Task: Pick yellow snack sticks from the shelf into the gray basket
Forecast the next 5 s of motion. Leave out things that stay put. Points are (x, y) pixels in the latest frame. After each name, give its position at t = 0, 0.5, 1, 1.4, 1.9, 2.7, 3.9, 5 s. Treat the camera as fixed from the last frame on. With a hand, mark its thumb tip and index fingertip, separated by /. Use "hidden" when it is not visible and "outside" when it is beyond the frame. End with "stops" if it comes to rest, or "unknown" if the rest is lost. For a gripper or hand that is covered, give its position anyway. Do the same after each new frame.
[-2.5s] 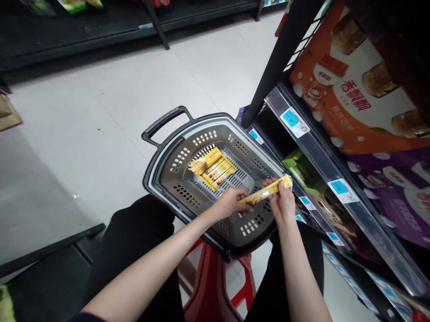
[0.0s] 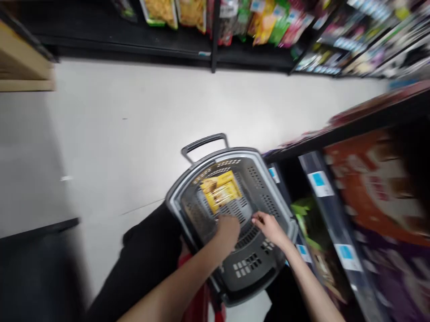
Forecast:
yellow snack stick: hidden outside outside (409, 293) (286, 223) (288, 241) (288, 238) (290, 241)
left hand: (232, 225)/(234, 226) (238, 229)/(240, 230) (237, 224)/(241, 225) (276, 250)/(275, 242) (278, 254)/(272, 250) (267, 262)/(260, 259) (270, 251)/(262, 239) (271, 234)/(269, 237)
right hand: (253, 220)/(252, 222) outside outside outside (271, 234)/(269, 230) (300, 226)/(298, 225) (305, 226)/(299, 227) (302, 228)/(301, 222)

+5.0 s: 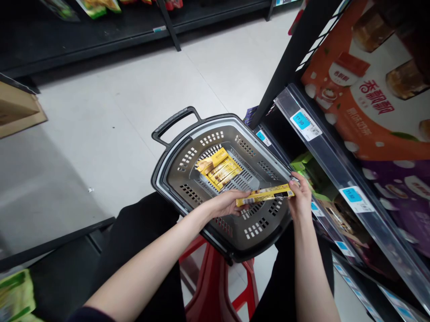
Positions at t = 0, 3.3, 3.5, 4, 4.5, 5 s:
yellow snack stick: (266, 195) (227, 176) stops
yellow snack stick: hidden hidden hidden (281, 197) (265, 189) (268, 196)
left hand: (253, 194)/(257, 198) (222, 190)/(230, 189) unknown
right hand: (290, 181)/(291, 176) outside unknown

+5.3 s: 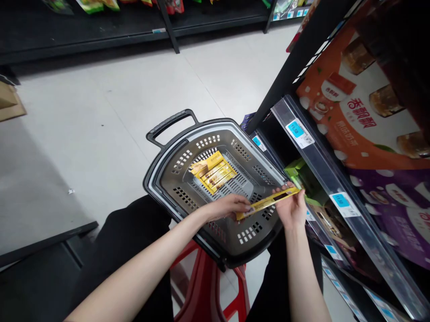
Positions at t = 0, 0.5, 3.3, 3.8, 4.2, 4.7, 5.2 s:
yellow snack stick: (267, 202) (265, 200) (222, 181) stops
yellow snack stick: hidden hidden hidden hidden outside hidden (260, 198)
left hand: (252, 210)/(251, 212) (252, 208)/(249, 204) (223, 208)/(224, 201) (213, 195)/(221, 195) unknown
right hand: (301, 190)/(291, 186) (287, 187)/(282, 184) (223, 189)/(226, 193) unknown

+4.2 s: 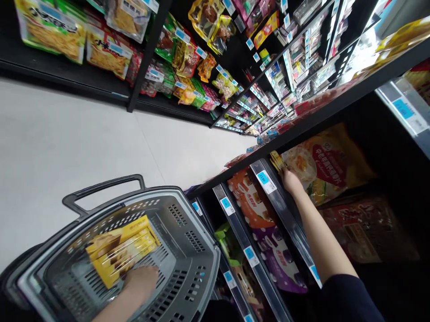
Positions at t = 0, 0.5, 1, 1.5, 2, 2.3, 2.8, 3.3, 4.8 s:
yellow snack stick: (280, 164) (315, 180) (203, 264) (201, 267) (202, 279) (205, 277) (210, 279) (210, 267) (204, 271)
right hand: (280, 173)/(281, 172) (312, 189)/(307, 188) (199, 273)/(196, 273) (195, 274)/(195, 271) (218, 257)/(215, 260) (223, 256)/(220, 257) (236, 255)/(229, 269) (235, 253)/(228, 258) (218, 257)/(221, 251)

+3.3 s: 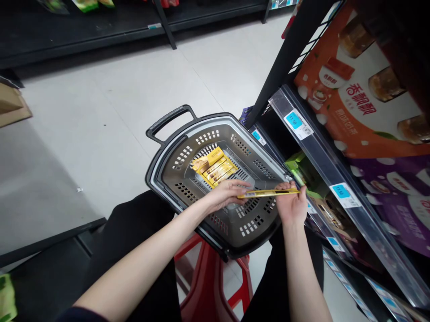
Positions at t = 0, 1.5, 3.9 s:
yellow snack stick: (269, 193) (263, 194) (227, 179)
left hand: (248, 192)/(251, 187) (249, 202)/(254, 192) (228, 206)/(228, 203)
right hand: (307, 182)/(296, 186) (282, 183)/(286, 177) (228, 180)/(229, 185)

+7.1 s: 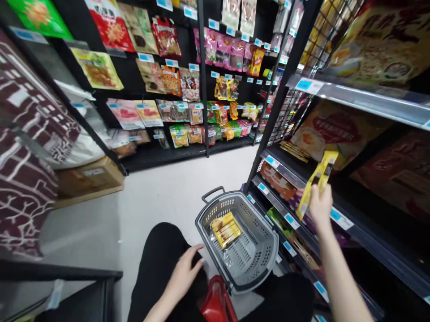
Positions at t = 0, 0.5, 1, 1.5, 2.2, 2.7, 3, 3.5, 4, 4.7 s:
yellow snack stick: (309, 191) (243, 268) (243, 262) (239, 268) (243, 267) (242, 262) (243, 265) stops
yellow snack stick: (325, 174) (256, 251) (254, 246) (249, 248) (266, 244) stops
left hand: (203, 262)/(206, 251) (238, 290)/(243, 285) (238, 276)/(239, 278) (239, 277)/(238, 280) (238, 277)/(239, 277) (240, 280)/(235, 270) (241, 276)/(239, 278) (241, 275)/(241, 280) (240, 282)/(237, 276) (243, 281)/(242, 281)
right hand: (312, 186)/(311, 185) (253, 254)/(251, 250) (246, 256)/(247, 251) (238, 257)/(241, 254) (261, 246)/(259, 244) (258, 245)/(257, 244) (254, 247)/(256, 245) (256, 246)/(257, 245) (258, 246)/(256, 243) (255, 247)/(255, 245)

